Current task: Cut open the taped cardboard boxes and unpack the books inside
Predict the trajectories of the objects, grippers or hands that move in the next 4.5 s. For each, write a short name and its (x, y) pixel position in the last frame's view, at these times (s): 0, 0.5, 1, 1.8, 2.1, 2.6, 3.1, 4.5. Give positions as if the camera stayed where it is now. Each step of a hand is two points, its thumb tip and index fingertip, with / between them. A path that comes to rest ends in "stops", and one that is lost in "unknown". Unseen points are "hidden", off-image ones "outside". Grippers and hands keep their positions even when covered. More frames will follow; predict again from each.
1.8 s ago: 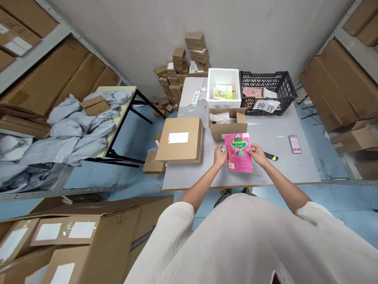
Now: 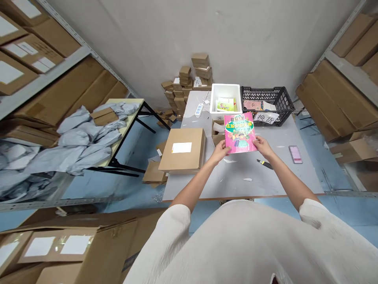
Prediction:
pink children's book: (240, 133) (233, 120) (226, 103) stops
small open cardboard box: (219, 132) (219, 132) (219, 132) (219, 132) (227, 133) (228, 139) (232, 138) (151, 152)
left hand: (233, 147)/(230, 140) (227, 133)/(223, 129) (220, 114)/(215, 108) (216, 132)/(210, 128) (218, 138)/(217, 135) (217, 140)/(217, 139) (221, 152)/(212, 138) (131, 177)/(112, 167)
right hand: (250, 141)/(248, 138) (243, 131)/(243, 126) (236, 115)/(238, 109) (246, 131)/(246, 129) (244, 137)/(243, 135) (248, 141)/(249, 137) (254, 139)/(255, 133) (150, 140)/(160, 131)

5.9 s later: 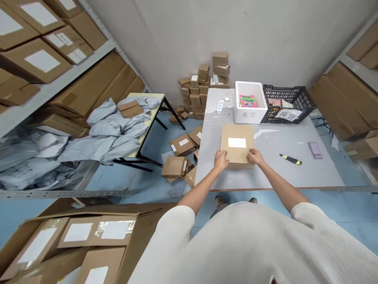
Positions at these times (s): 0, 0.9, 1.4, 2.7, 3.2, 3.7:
taped cardboard box with white labels: (237, 145) (254, 147) (252, 145) (255, 148) (257, 145) (260, 141)
left hand: (228, 162)/(227, 153) (243, 161)/(242, 152) (241, 154)/(237, 149) (240, 146)/(235, 136) unknown
right hand: (248, 153)/(248, 151) (267, 158)/(266, 157) (269, 145)/(269, 140) (273, 145)/(272, 139) unknown

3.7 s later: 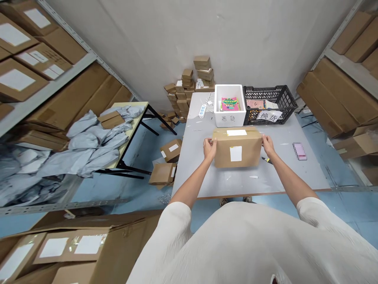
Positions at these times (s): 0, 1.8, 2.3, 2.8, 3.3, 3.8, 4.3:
taped cardboard box with white labels: (237, 148) (238, 150) (239, 156) (239, 152) (239, 148) (242, 144) (242, 145)
left hand: (215, 139)/(212, 139) (220, 148)/(217, 142) unknown
right hand: (262, 135)/(260, 138) (256, 145)/(259, 140) (256, 150)/(257, 144) (256, 142)/(262, 136) (263, 135)/(260, 139) (264, 142)/(265, 139) (262, 143)/(261, 138)

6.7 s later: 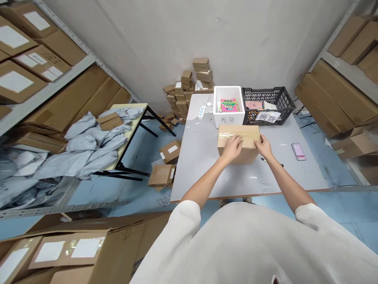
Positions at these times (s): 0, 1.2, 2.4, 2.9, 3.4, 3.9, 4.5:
taped cardboard box with white labels: (239, 144) (204, 143) (233, 149) stops
black and yellow utility knife: (265, 160) (265, 160) (265, 160) (270, 160) (270, 158) (251, 154) (214, 146)
left hand: (239, 144)/(244, 138) (182, 138)/(188, 133) (216, 149)/(213, 147) (222, 152)/(219, 148) (222, 152)/(219, 147) (223, 155)/(224, 151) (224, 159)/(226, 151)

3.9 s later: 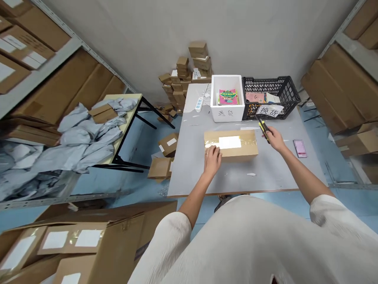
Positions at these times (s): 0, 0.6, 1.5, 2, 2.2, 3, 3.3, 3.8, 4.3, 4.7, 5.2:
black and yellow utility knife: (250, 152) (212, 144) (211, 143) (219, 143) (223, 142) (239, 141) (248, 141) (266, 140) (276, 140) (272, 141) (267, 140)
left hand: (219, 153)/(221, 148) (220, 157)/(223, 148) (220, 157)/(223, 147) (220, 157)/(223, 148) (219, 157)/(222, 148) (225, 156)/(223, 146) (224, 155)/(222, 146) (224, 154)/(221, 145) (240, 155)/(240, 142) (242, 156)/(242, 143) (241, 159)/(243, 145)

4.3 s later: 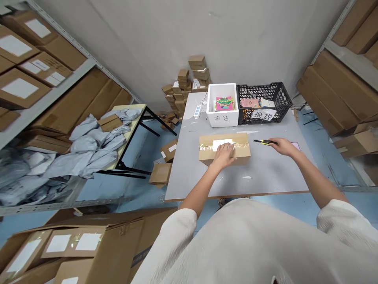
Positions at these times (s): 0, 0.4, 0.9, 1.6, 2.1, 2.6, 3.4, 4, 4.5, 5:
black and yellow utility knife: (266, 142) (262, 143) (257, 142) (263, 148) (263, 154) (260, 145) (259, 147) (250, 136) (238, 138) (239, 148)
left hand: (233, 158)/(234, 146) (236, 159)/(236, 146) (236, 162)/(237, 148) (236, 162)/(236, 149) (236, 161)/(237, 147) (233, 144)/(235, 136) (235, 144)/(235, 136) (233, 151)/(232, 142) (218, 154)/(220, 147) (221, 146)/(224, 143)
right hand: (270, 143)/(266, 142) (266, 145)/(262, 145) (259, 142)/(257, 141) (260, 149)/(262, 152) (259, 154)/(261, 156) (263, 148)/(260, 147) (259, 149)/(255, 144) (251, 141)/(249, 136) (239, 142)/(239, 139) (240, 154)/(240, 151)

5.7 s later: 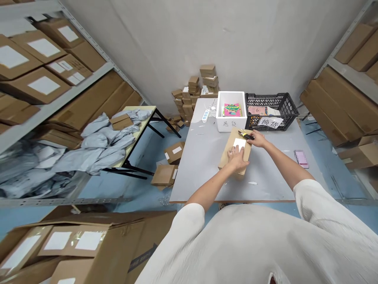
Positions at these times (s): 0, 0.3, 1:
taped cardboard box with white labels: (235, 154) (231, 152) (228, 156)
black and yellow utility knife: (247, 136) (250, 138) (259, 149)
left hand: (248, 163)/(243, 148) (235, 165)/(239, 147) (239, 166)/(242, 154)
right hand: (247, 141)/(249, 138) (251, 143)/(251, 140) (259, 151)/(262, 154)

